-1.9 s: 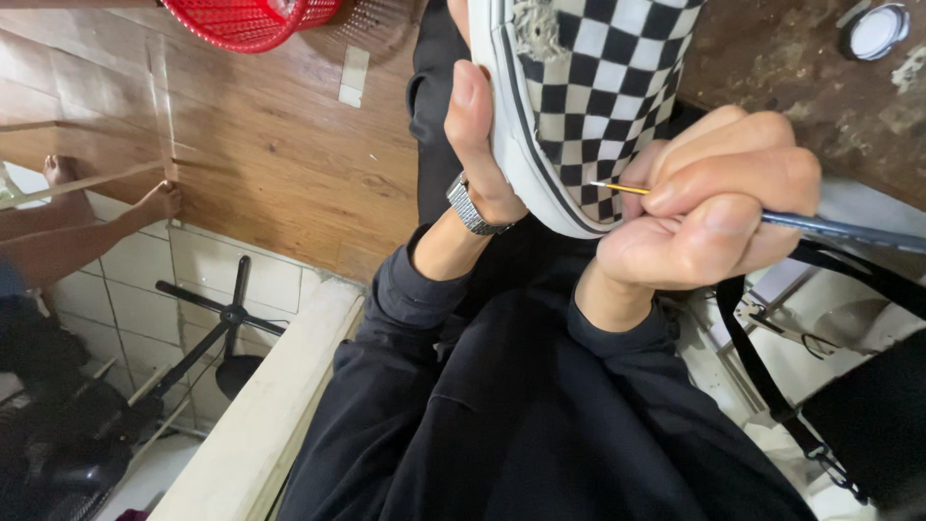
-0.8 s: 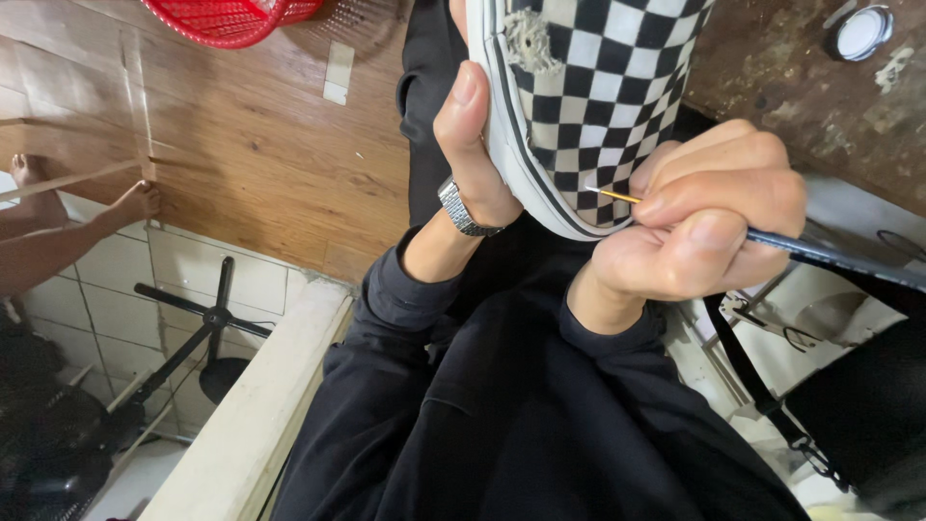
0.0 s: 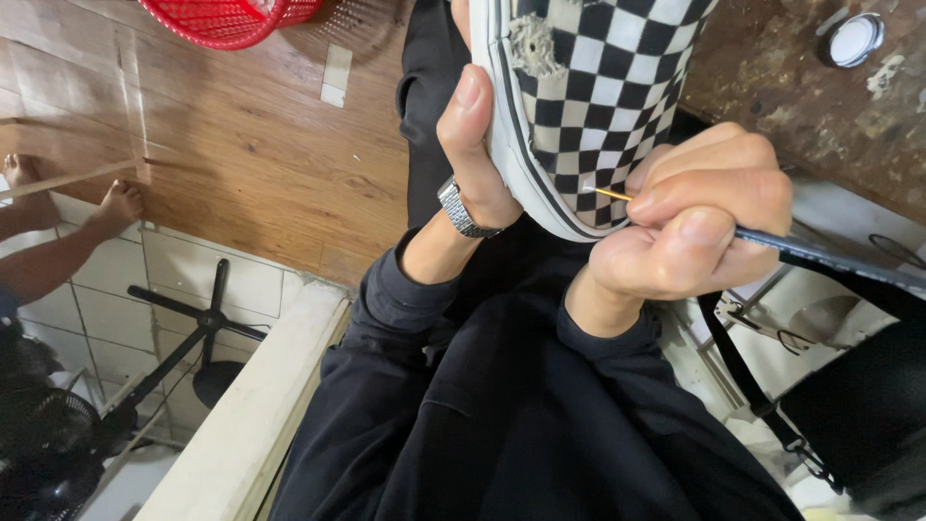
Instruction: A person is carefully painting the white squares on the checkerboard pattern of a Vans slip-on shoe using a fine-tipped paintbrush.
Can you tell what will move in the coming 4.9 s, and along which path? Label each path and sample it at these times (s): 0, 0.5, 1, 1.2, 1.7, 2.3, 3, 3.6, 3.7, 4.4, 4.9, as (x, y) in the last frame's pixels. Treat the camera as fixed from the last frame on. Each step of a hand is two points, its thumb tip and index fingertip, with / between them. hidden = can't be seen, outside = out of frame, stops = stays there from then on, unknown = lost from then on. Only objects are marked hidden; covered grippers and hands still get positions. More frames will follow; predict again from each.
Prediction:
checkerboard slip-on shoe: (587, 87) (589, 85) (590, 86) (579, 85) (592, 70) (584, 71) (616, 87) stops
fine-tipped paintbrush with dark handle: (767, 239) (767, 240) (768, 239) (855, 270) outside outside (790, 277) (779, 261) stops
left hand: (471, 81)/(542, 22) (471, 83)/(539, 15) (475, 80)/(550, 24) (473, 83)/(510, 1) (476, 50)/(540, 51) (466, 56)/(491, 85) (509, 61)/(554, 39) (507, 64)/outside (509, 66)/(572, 7) stops
right hand: (713, 199)/(661, 205) (715, 212)/(664, 214) (712, 200)/(664, 216) (814, 241)/(736, 232) outside/(916, 71) outside/(911, 62) (742, 243)/(703, 226) (724, 224)/(685, 217) (726, 226)/(684, 216) (722, 229)/(680, 223) (719, 223)/(672, 219)

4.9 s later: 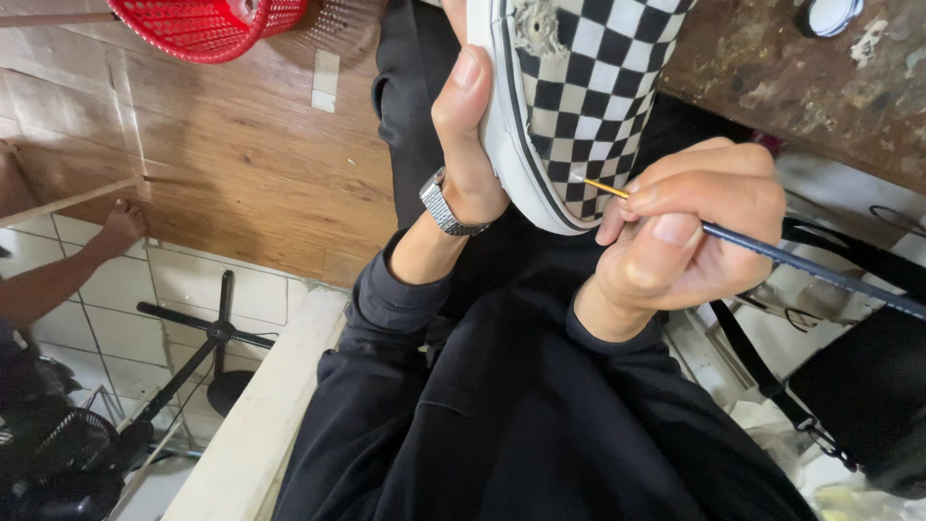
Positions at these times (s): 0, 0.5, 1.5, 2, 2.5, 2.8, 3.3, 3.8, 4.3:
checkerboard slip-on shoe: (577, 82) (578, 85) (578, 86) (576, 78) (574, 56) (576, 56) (561, 39) (529, 46) (524, 45)
fine-tipped paintbrush with dark handle: (750, 243) (745, 243) (742, 241) (884, 163) outside outside outside (756, 293) (742, 295)
left hand: (475, 65)/(527, 1) (477, 66)/(531, 10) (475, 64)/(537, 37) (470, 75)/outside (474, 68)/outside (474, 63)/outside (461, 93)/outside (449, 126)/(471, 12) (446, 126)/(453, 5)
right hand: (686, 208)/(644, 207) (687, 211)/(654, 198) (681, 213)/(655, 202) (917, 174)/outside (911, 61)/(889, 47) (909, 55)/(885, 42) (918, 197)/(890, 183) (687, 237)/(664, 216) (664, 233)/(646, 223)

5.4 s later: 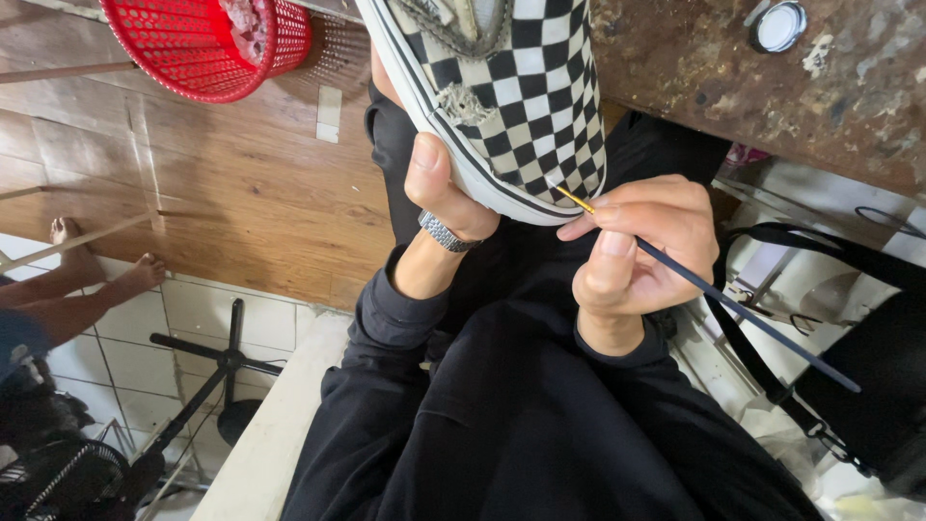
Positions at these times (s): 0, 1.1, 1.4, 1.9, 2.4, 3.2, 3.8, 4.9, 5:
checkerboard slip-on shoe: (499, 78) (499, 79) (499, 80) (498, 78) (446, 53) (446, 48) (438, 52) stops
fine-tipped paintbrush with dark handle: (702, 284) (712, 279) (715, 279) (720, 275) (905, 146) (896, 123) (829, 236) (808, 241) (809, 240)
left hand: (428, 149)/(462, 55) (426, 150)/(453, 48) (427, 153)/(450, 48) (428, 150)/(446, 52) (456, 176)/(451, 82) (461, 179)/(455, 78) (461, 178)/(449, 76) (460, 186)/(450, 86) (460, 186)/(453, 90)
right hand: (618, 229)/(609, 221) (635, 223)/(622, 218) (633, 226)/(619, 219) (649, 226)/(634, 216) (863, 101)/(859, 86) (835, 79)/(825, 61) (739, 185)/(708, 173) (700, 183)/(669, 181) (697, 185)/(665, 182)

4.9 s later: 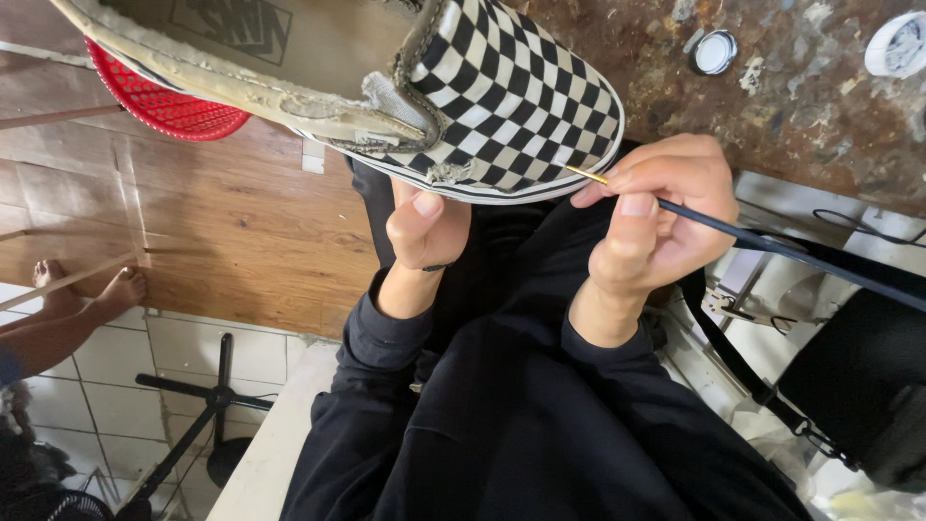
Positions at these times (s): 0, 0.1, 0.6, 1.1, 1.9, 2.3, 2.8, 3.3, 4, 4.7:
fine-tipped paintbrush with dark handle: (741, 234) (741, 234) (739, 234) (742, 229) (854, 168) (821, 137) (804, 200) (749, 230) (744, 238) (744, 237)
left hand: (434, 204)/(418, 114) (434, 205)/(421, 117) (434, 206)/(419, 114) (435, 207)/(420, 117) (427, 208)/(392, 107) (431, 213)/(402, 115) (438, 209)/(426, 129) (439, 209)/(424, 120) (436, 209)/(417, 121) (437, 214)/(417, 123)
right hand: (643, 188)/(619, 189) (641, 190)/(616, 191) (639, 192)/(610, 193) (643, 186)/(618, 181) (798, 118)/(790, 112) (764, 95)/(754, 86) (756, 160)/(737, 163) (665, 196)/(638, 190) (650, 198)/(626, 196) (652, 197)/(626, 197)

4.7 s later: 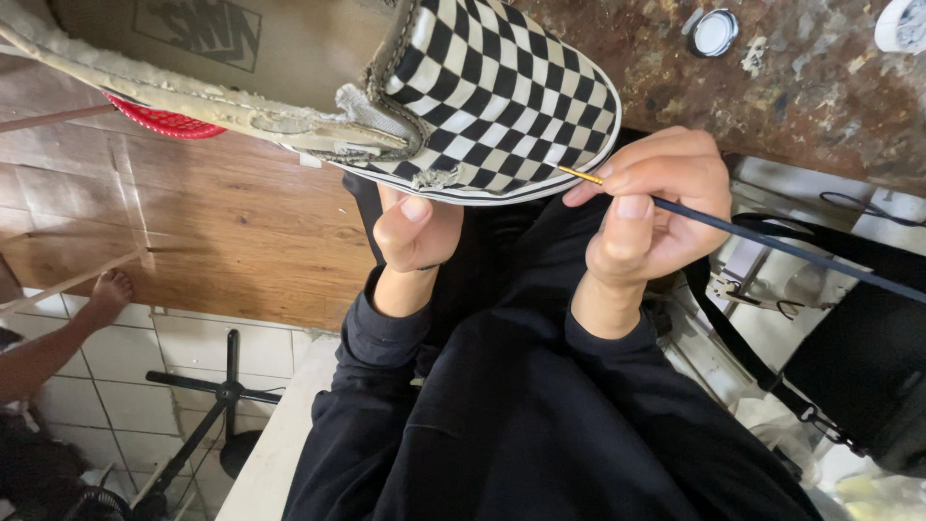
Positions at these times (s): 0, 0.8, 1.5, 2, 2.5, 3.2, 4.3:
checkerboard slip-on shoe: (379, 91) (377, 91) (379, 93) (380, 94) (378, 94) (378, 91) (391, 8)
fine-tipped paintbrush with dark handle: (738, 230) (737, 226) (740, 224) (734, 225) (734, 224) (744, 219) (901, 127)
left hand: (425, 210)/(401, 117) (423, 209)/(407, 122) (425, 213)/(394, 119) (428, 211)/(386, 108) (426, 214)/(399, 120) (426, 212)/(408, 125) (458, 129)/(440, 78)
right hand: (640, 190)/(615, 189) (644, 190)/(620, 183) (641, 188)/(622, 181) (641, 187)/(616, 182) (640, 190)/(617, 183) (651, 187)/(617, 179) (862, 91)/(851, 78)

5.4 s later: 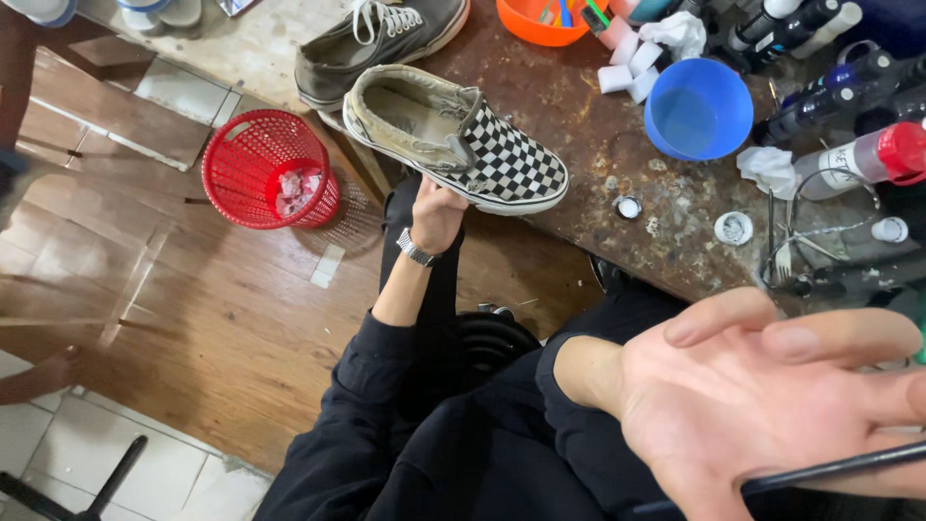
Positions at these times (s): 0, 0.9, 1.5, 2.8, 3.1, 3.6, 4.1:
checkerboard slip-on shoe: (457, 145) (472, 148) (476, 148) (464, 151) (468, 146) (466, 150) (470, 155)
fine-tipped paintbrush with dark handle: (825, 469) (699, 261) (694, 258) (713, 223) (701, 205) (714, 202) (699, 208)
left hand: (467, 211)/(464, 159) (485, 214)/(484, 190) (483, 214)/(489, 175) (469, 219)/(464, 158) (477, 217)/(477, 172) (477, 223)/(479, 179) (481, 227)/(482, 173)
right hand: outside/(913, 456) (725, 227)/(716, 210) (707, 224)/(712, 213) (696, 206)/(696, 198) (672, 201)/(684, 186) (659, 200)/(677, 190) (674, 204)/(694, 196)

